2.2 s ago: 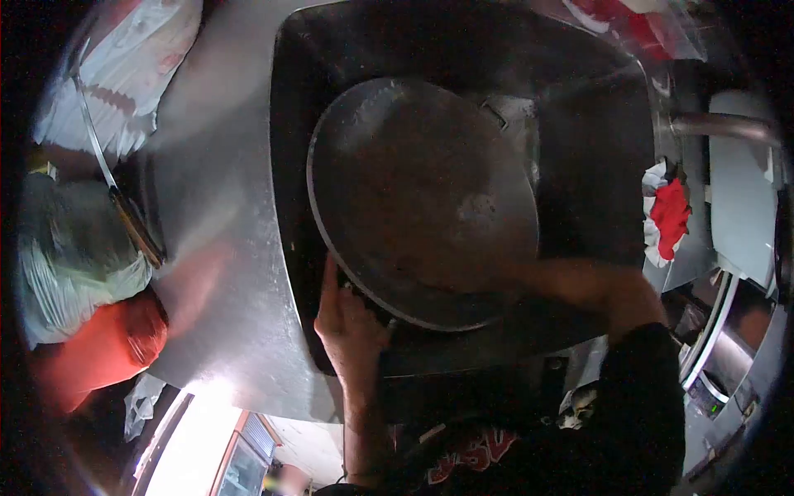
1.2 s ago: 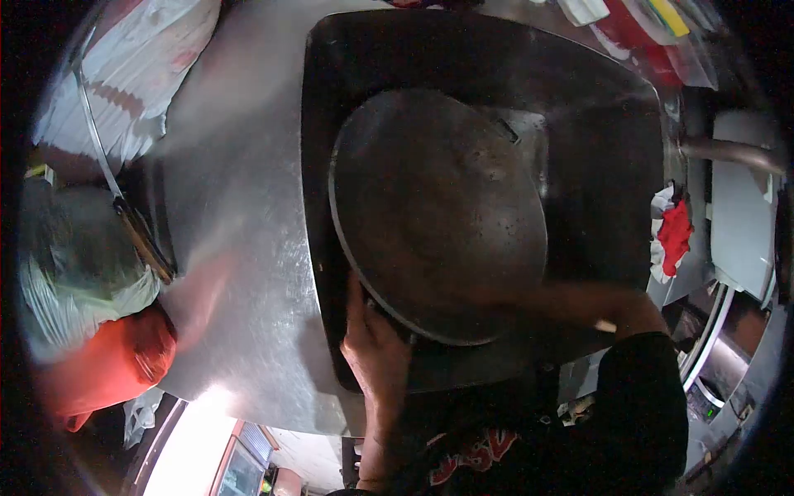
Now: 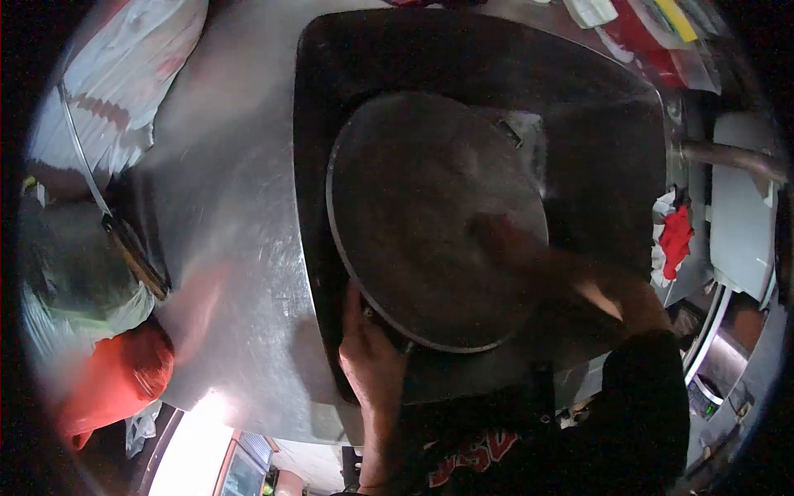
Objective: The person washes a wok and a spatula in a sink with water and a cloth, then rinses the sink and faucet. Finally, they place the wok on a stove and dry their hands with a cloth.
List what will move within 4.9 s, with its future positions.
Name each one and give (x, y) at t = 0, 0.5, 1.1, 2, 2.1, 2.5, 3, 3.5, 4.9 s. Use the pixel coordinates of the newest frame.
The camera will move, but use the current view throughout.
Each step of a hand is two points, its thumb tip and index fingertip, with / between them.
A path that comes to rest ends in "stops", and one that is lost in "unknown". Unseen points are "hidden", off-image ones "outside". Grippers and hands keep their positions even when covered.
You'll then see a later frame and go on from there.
large metal wok: (435, 221) (437, 221) (437, 225) (472, 233) (481, 234) (482, 226) (492, 233) (494, 239) (610, 312)
steel wool scrubber: hidden hidden hidden (448, 237) (483, 223) (511, 182) outside stops
white faucet handle: hidden hidden hidden (581, 4) (581, 4) (581, 4) (602, 2) stops
left hand: (368, 319)/(352, 280) (367, 317)/(356, 280) (362, 318)/(351, 279) (367, 317)/(352, 279) (375, 316)/(360, 284) (391, 299)/(369, 290) (403, 318)/(384, 303) (512, 252)/(509, 230) (726, 320)/(723, 295)
right hand: (477, 220)/(469, 207) (430, 258)/(419, 244) (464, 239)/(454, 230) (476, 245)/(472, 225) (501, 235)/(499, 215) (590, 177)/(584, 152) (649, 10)/(610, 8) (544, 105)/(544, 114) (712, 228)/(677, 201)

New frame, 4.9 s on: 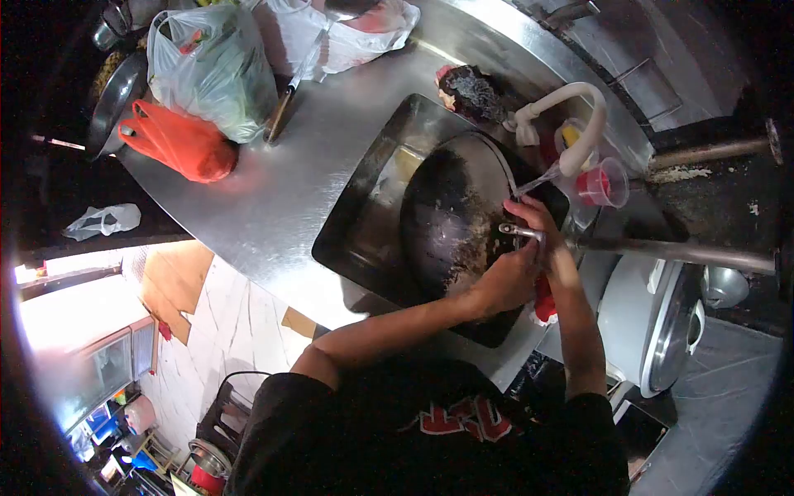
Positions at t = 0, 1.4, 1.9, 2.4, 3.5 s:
large metal wok: (462, 223) (446, 203) (463, 216) (479, 232) (455, 308)
left hand: (532, 257)/(533, 249) (510, 217)/(475, 188) (429, 187)/(421, 166) (418, 207)/(424, 183) (294, 221)/(295, 233)
right hand: (512, 200)/(502, 194) (525, 207)/(495, 168) (476, 212)/(467, 216) (403, 245)/(400, 233) (608, 282)/(606, 272)

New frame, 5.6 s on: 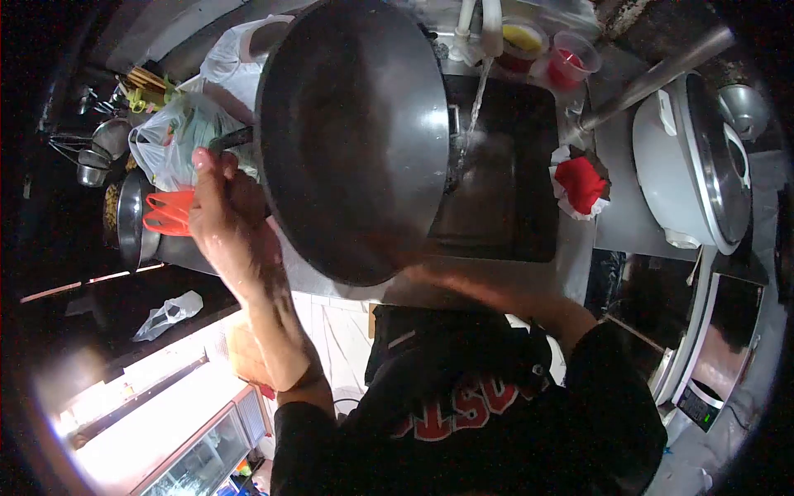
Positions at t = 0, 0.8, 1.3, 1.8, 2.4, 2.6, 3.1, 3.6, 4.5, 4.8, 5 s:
large metal wok: (352, 143) (232, 158) (284, 163) (400, 144) (433, 134) (418, 134) (386, 172) (437, 221) (533, 197) (506, 207) (475, 187)
left hand: (202, 152)/(239, 171) (48, 274)/(61, 247) (84, 224)/(108, 198) (225, 115)/(253, 123) (248, 139)/(282, 156) (228, 137)/(261, 157) (216, 135)/(237, 146) (268, 167)/(273, 163) (433, 214)/(435, 212) (372, 162)/(375, 171) (346, 132)/(347, 139)
right hand: (394, 241)/(382, 222) (439, 129)/(439, 128) (474, 110)/(471, 109) (371, 261)/(356, 236) (345, 39)/(349, 16) (433, 70)/(447, 58) (474, 129)/(475, 125) (570, 165)/(570, 161) (645, 67)/(645, 61) (651, 153)/(642, 150) (614, 176)/(603, 165)

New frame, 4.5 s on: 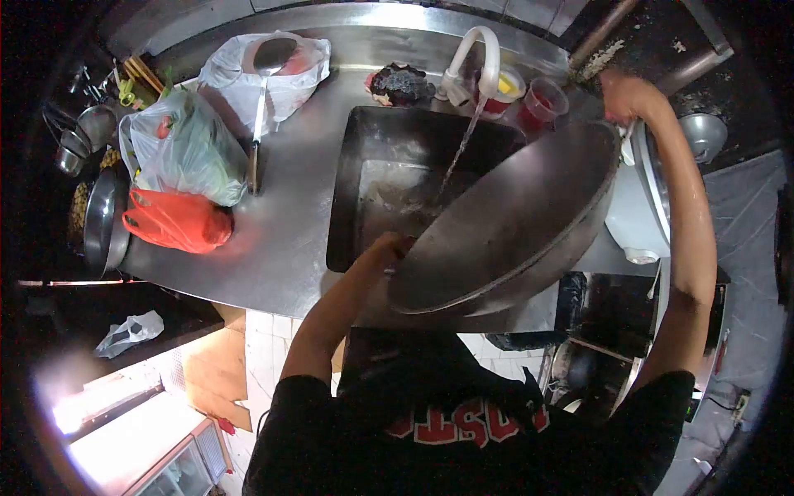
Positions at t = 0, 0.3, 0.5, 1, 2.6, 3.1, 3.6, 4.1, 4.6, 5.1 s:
large metal wok: (509, 223) (487, 232) (457, 215) (437, 202) stops
left hand: (407, 244)/(408, 243) (359, 188)/(361, 196) (337, 156)/(336, 164) (330, 141)/(325, 140) (505, 269)/(510, 252) (445, 190)/(436, 168) (538, 185)/(531, 158) (423, 187)/(424, 164) (530, 213)/(528, 190) (445, 223)/(452, 222)
right hand: (613, 109)/(612, 103) (613, 179)/(605, 178) (580, 202)/(570, 194) (540, 195)/(541, 191) (536, 197)/(539, 196) (537, 197)/(539, 198) (551, 181)/(542, 199) (540, 199)/(539, 197) stops

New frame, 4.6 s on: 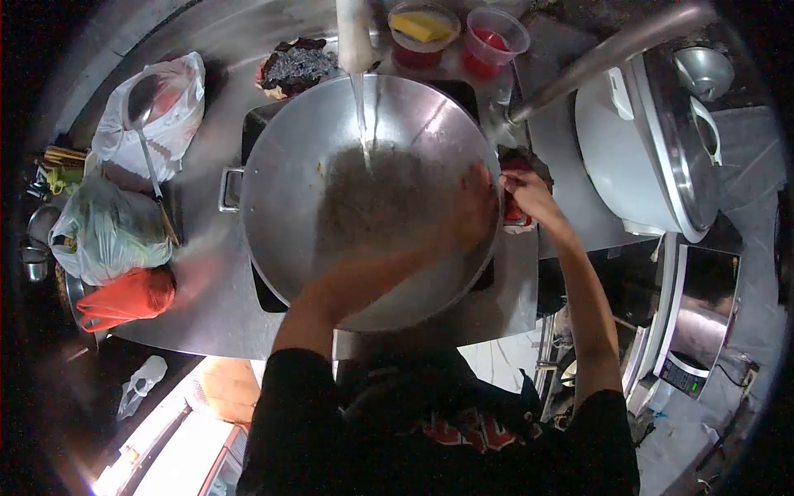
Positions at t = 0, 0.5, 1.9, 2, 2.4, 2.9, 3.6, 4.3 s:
large metal wok: (371, 202) (370, 202) (358, 204) (358, 204) (358, 204) (363, 204) (396, 250) (311, 209)
left hand: (487, 200)/(482, 170) (369, 242)/(383, 231) (425, 283)/(426, 263) (389, 270)/(385, 251) (309, 253)/(304, 237) (227, 193)/(212, 190) (233, 210)/(241, 212) (284, 335)/(294, 323)
right hand: (502, 177)/(502, 173) (500, 177)/(502, 173) (396, 89)/(406, 63) (361, 71)/(378, 42) (361, 54)/(372, 55) (489, 127)/(508, 110) (610, 146)/(598, 160) unknown

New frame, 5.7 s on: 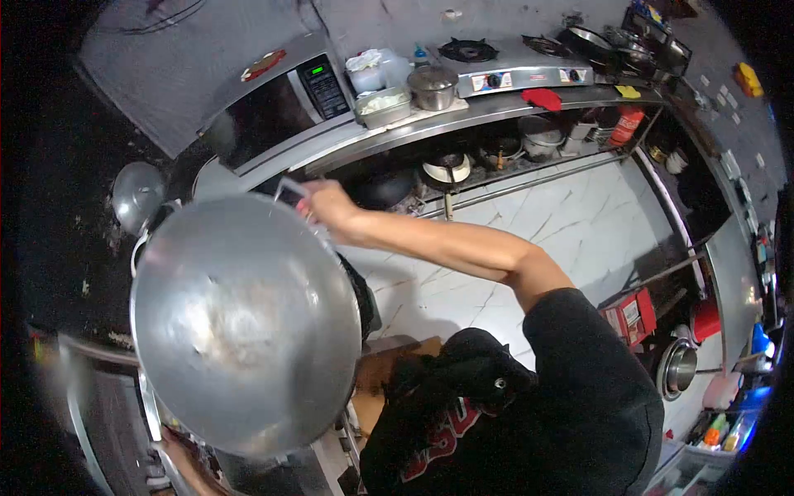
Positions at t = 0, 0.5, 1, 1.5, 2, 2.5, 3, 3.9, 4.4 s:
large metal wok: (246, 325) (473, 122) (494, 30) (467, 25) (473, 28) (477, 28) (477, 28) hidden hidden
left hand: (164, 421)/(171, 418) (330, 116)/(328, 126) (405, 17)/(407, 19) (395, 32)/(398, 32) (403, 34)/(405, 37) (404, 34)/(399, 43) (372, 164)/(356, 169) outside outside
right hand: (307, 197)/(298, 189) (565, 85)/(558, 83) (570, 29)/(566, 25) (524, 15)/(522, 13) (517, 20)/(512, 18) (520, 17)/(518, 15) (436, 34)/(425, 20) (226, 365)/(212, 364) (210, 429)/(195, 424)

